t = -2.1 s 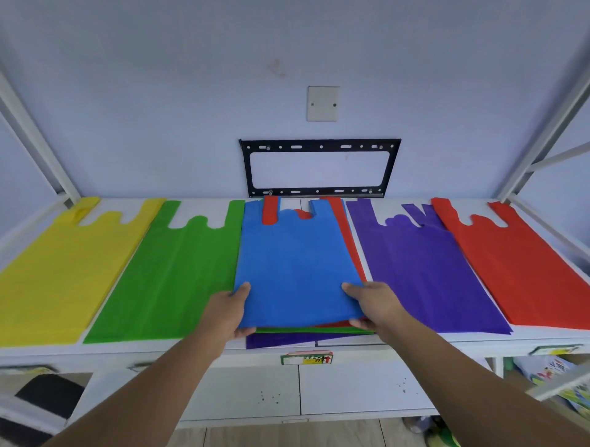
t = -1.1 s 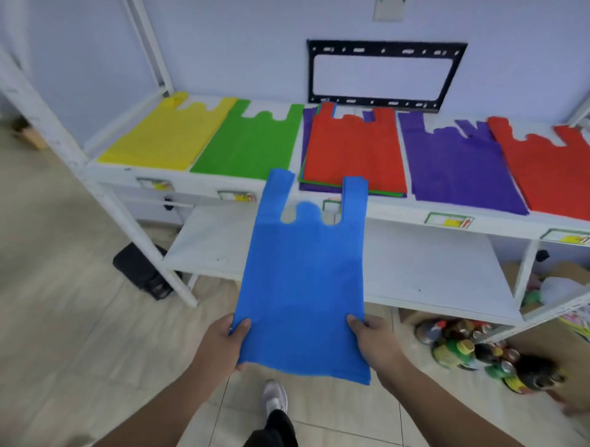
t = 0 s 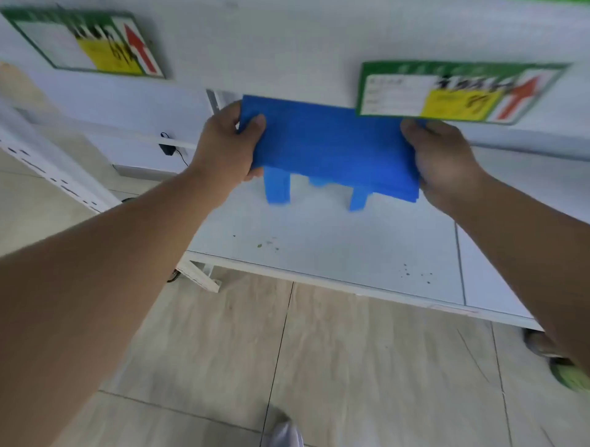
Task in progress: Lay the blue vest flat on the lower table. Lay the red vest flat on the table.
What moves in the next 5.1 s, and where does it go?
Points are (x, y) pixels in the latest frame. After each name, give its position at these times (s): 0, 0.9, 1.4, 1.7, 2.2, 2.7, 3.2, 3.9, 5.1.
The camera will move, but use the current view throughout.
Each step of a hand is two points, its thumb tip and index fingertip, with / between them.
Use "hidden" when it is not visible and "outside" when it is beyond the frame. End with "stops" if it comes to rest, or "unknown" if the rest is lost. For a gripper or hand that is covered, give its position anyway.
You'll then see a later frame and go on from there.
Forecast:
blue vest bag: (332, 152) (267, 205) (320, 241) stops
left hand: (258, 118)/(266, 115) (219, 222)/(220, 235) (215, 257)/(213, 270) (270, 279)/(269, 291) unknown
right hand: (402, 124)/(392, 134) (302, 240)/(299, 244) (303, 270)/(310, 288) (355, 299)/(368, 322) unknown

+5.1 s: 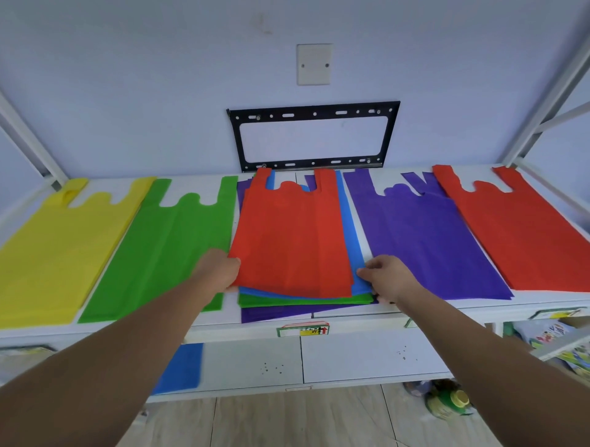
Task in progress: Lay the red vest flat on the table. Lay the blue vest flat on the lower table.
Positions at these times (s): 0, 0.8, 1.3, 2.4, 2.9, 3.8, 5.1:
red vest bag: (293, 240) (294, 241) (308, 224) (496, 85) (547, 175) (518, 232) (518, 232)
blue vest bag: (352, 244) (352, 244) (352, 244) (352, 244) (352, 244) (352, 244) (298, 231)
left hand: (237, 260)/(234, 271) (250, 265)/(248, 278) (263, 225)/(270, 236) (521, 35)/(527, 38) (529, 189)/(536, 191) (475, 237)/(486, 242) (257, 250)/(254, 251)
right hand: (360, 270)/(366, 275) (340, 260)/(341, 272) (353, 227)/(349, 235) outside outside (578, 214)/(577, 211) (355, 254)/(365, 256)

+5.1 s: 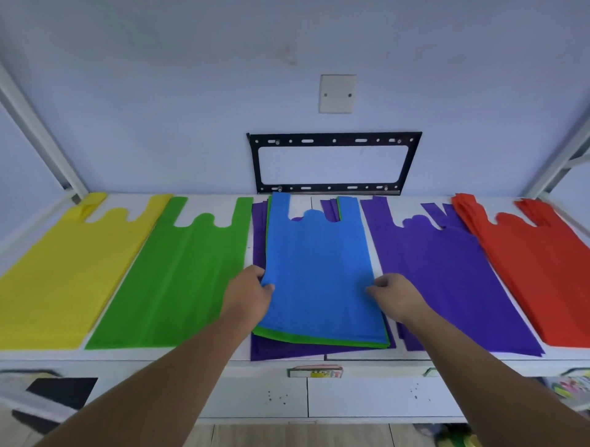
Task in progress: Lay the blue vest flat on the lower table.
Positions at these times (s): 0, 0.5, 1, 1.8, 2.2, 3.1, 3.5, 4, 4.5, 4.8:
blue vest bag: (318, 275) (316, 274) (316, 262) (311, 247) (325, 280) (259, 397) outside outside (117, 417) (132, 323)
left hand: (271, 281)/(268, 282) (259, 276)/(259, 285) (265, 286)/(261, 289) (263, 275)/(261, 325) (286, 314)/(284, 317) (190, 439)/(201, 441) outside outside (90, 388)/(100, 377) (86, 334)/(96, 320)
right hand: (372, 290)/(383, 295) (384, 299)/(385, 307) (380, 291)/(376, 309) (364, 252)/(346, 256) (374, 312)/(369, 318) outside outside outside (172, 393)/(173, 384) (163, 321)/(161, 313)

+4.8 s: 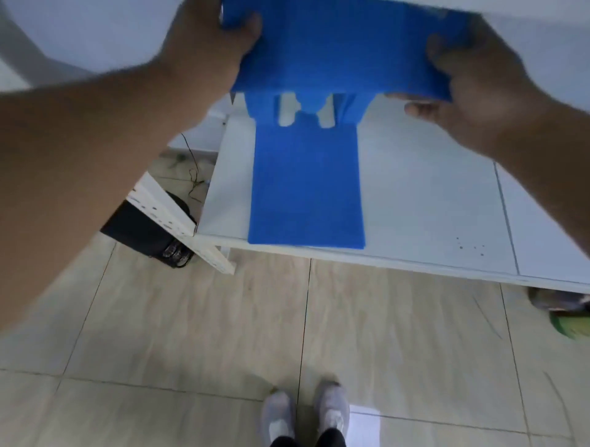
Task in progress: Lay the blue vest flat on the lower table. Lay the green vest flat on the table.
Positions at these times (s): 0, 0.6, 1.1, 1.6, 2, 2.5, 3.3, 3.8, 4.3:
blue vest bag: (332, 55) (310, 177) (313, 171) stops
left hand: (249, 53)/(253, 37) (258, 228)/(250, 215) (289, 227)/(272, 210) (579, 173)/(480, 139) unknown
right hand: (434, 39)/(427, 20) (355, 233)/(352, 229) (375, 230)/(397, 224) outside unknown

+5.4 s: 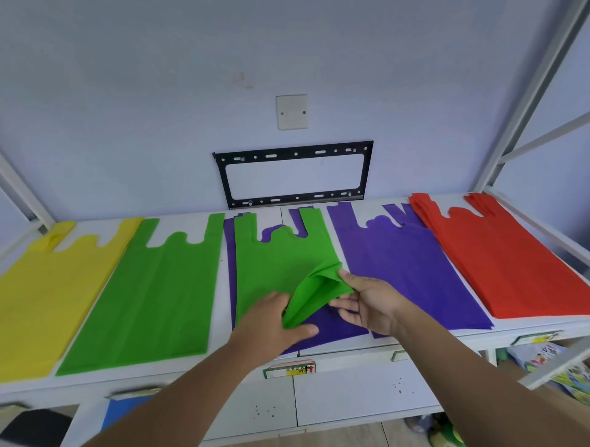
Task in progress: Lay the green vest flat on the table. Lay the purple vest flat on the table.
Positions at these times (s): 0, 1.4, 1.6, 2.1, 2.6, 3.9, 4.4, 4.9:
green vest bag: (286, 272) (295, 294) (290, 290) (277, 260) (190, 173) (156, 297) stops
left hand: (315, 323)/(298, 310) (267, 335)/(267, 341) (248, 329)/(247, 331) (222, 288)/(224, 295) (116, 145)/(131, 146) (86, 308)/(88, 299) (241, 316)/(239, 305) (378, 297)/(374, 286)
right hand: (336, 272)/(330, 283) (338, 313)/(332, 312) (327, 319)/(323, 316) (314, 263)/(312, 264) (213, 136)/(207, 138) (201, 314)/(218, 310) (344, 306)/(354, 298) (451, 299)/(466, 293)

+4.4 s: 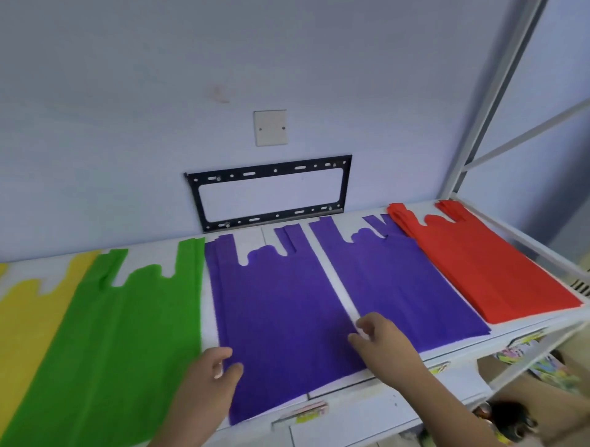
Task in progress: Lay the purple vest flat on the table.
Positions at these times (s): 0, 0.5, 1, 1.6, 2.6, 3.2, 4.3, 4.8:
green vest bag: (120, 350) (120, 350) (120, 350) (120, 350) (120, 350) (120, 350) (120, 350) (166, 336)
purple vest bag: (401, 286) (401, 286) (395, 282) (383, 255) (277, 320) (281, 325) (361, 289) (361, 289)
left hand: (240, 363)/(236, 349) (385, 319)/(378, 307) (407, 299)/(388, 306) (379, 260)/(399, 288) (230, 341)/(235, 334) (235, 337)/(227, 322) (166, 356)/(144, 340) (140, 398)/(122, 361)
right hand: (351, 334)/(358, 322) (448, 310)/(459, 301) (450, 309)/(452, 307) (441, 251)/(434, 242) (335, 329)/(320, 320) (336, 316)/(332, 313) (284, 337)/(280, 328) (146, 376)/(149, 365)

